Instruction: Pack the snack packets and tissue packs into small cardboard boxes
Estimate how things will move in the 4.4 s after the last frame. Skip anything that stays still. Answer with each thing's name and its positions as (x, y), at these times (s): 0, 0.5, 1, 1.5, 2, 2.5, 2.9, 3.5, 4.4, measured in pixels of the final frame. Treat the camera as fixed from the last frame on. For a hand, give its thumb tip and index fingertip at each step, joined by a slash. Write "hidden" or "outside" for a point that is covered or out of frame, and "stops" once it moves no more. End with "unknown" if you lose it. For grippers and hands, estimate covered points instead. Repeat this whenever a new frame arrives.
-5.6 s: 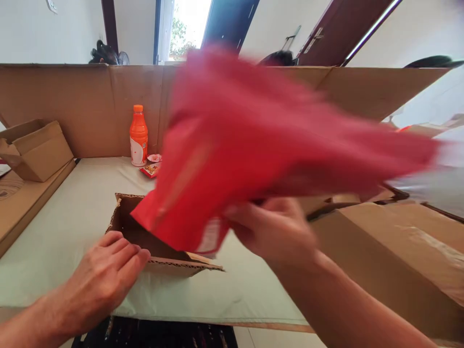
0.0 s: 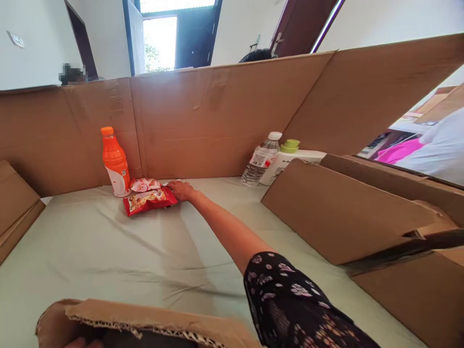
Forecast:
white and maroon Super Meal packet: (173, 188) (210, 253) (222, 260) (274, 310) hidden (138, 311) outside outside outside
right hand: (167, 194)/(167, 187) (207, 247)/(199, 230) (223, 270)/(196, 238) (265, 292)/(269, 288) unknown

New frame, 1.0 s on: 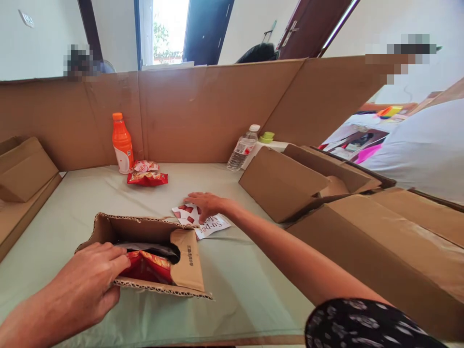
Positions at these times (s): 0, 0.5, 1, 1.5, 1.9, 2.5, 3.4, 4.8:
small cardboard box: (145, 256) (152, 263) (156, 265) (157, 264) (151, 260) (152, 254) (145, 259) (151, 257)
white and maroon Super Meal packet: (202, 219) (227, 240) (200, 224) (141, 234) (148, 244) (145, 245) (139, 247) hidden
left hand: (109, 282)/(133, 273) (109, 293)/(131, 279) (111, 297)/(135, 272) (111, 289)/(130, 275) (103, 273)/(122, 275) (112, 251)/(124, 243) (98, 251)/(102, 232) (105, 248)/(116, 235)
right hand: (202, 224)/(184, 205) (224, 230)/(227, 228) (175, 235)/(183, 228) (150, 238)/(149, 236) (159, 240)/(149, 239) (187, 264)/(175, 261) (169, 303)/(150, 268) (188, 287)/(180, 252)

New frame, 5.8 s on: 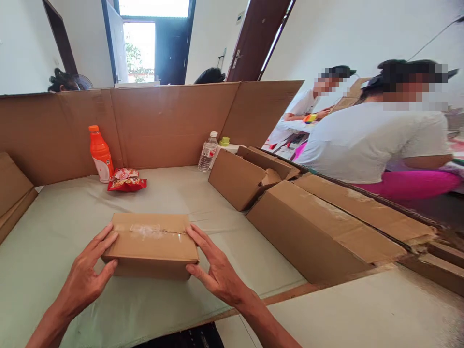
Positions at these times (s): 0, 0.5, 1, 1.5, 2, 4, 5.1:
small cardboard box: (151, 246) (194, 218) (196, 205) (220, 187) (226, 188) stops
red snack packet: (128, 185) (128, 185) (128, 185) (128, 185) (128, 185) (154, 216) (161, 217)
small cardboard box: (11, 184) hidden hidden hidden hidden outside (97, 251)
left hand: (113, 256)/(119, 233) (163, 210)/(170, 196) (169, 193)/(178, 183) (203, 174)/(204, 165) (199, 193)/(198, 182) (6, 181)/outside (55, 295)/(60, 279)
right hand: (188, 264)/(188, 229) (224, 231)/(228, 208) (221, 223)/(230, 199) (233, 200)/(252, 183) (232, 213)/(231, 223) (170, 226)/(168, 217) (179, 218)/(179, 220)

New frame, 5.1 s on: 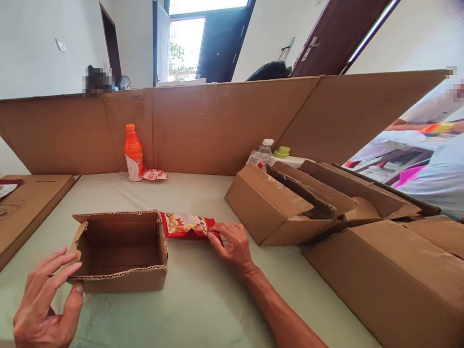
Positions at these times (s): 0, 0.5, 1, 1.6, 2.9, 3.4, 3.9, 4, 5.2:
red snack packet: (188, 226) (190, 224) (253, 193) (130, 249) (128, 254) stops
small pink packet: (154, 175) (154, 175) (154, 175) (154, 175) (154, 175) (153, 176) (160, 191) (163, 198) (121, 239)
small cardboard box: (120, 251) (129, 249) (138, 249) (140, 253) (146, 251) stops
left hand: (78, 283)/(84, 270) (86, 280)/(97, 273) (83, 301)/(102, 290) (83, 291)/(101, 275) (77, 271)/(85, 257) (89, 282)/(96, 266) (88, 277)/(97, 263) (91, 276)/(99, 262) (97, 279)/(107, 263)
right hand: (210, 231)/(209, 234) (207, 235)/(198, 224) (230, 219)/(231, 216) (162, 240)/(150, 238) (170, 194)/(166, 196) (158, 188)/(158, 181) (167, 195)/(167, 194) (175, 200)/(173, 201) (147, 237)/(145, 242)

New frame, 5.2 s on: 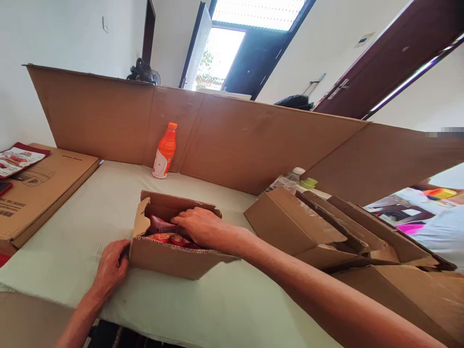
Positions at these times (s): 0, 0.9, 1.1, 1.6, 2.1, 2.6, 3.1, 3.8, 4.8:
small pink packet: (163, 225) (181, 229) (181, 229) (181, 229) (181, 229) (181, 229) (181, 229) (181, 229) hidden
left hand: (122, 257)/(132, 245) (124, 257)/(127, 237) (134, 251)/(134, 230) (138, 245)/(141, 233) (139, 242)/(140, 237) (138, 240)/(136, 236) (138, 240)/(135, 237) (138, 240)/(135, 236) (141, 235)/(135, 215)
right hand: (186, 229)/(182, 234) (232, 238)/(223, 227) (227, 231)/(217, 223) (228, 236)/(205, 234) (237, 230)/(211, 231) (220, 230)/(207, 223) (216, 230)/(209, 218) (219, 235)/(204, 226) (240, 234)/(231, 220)

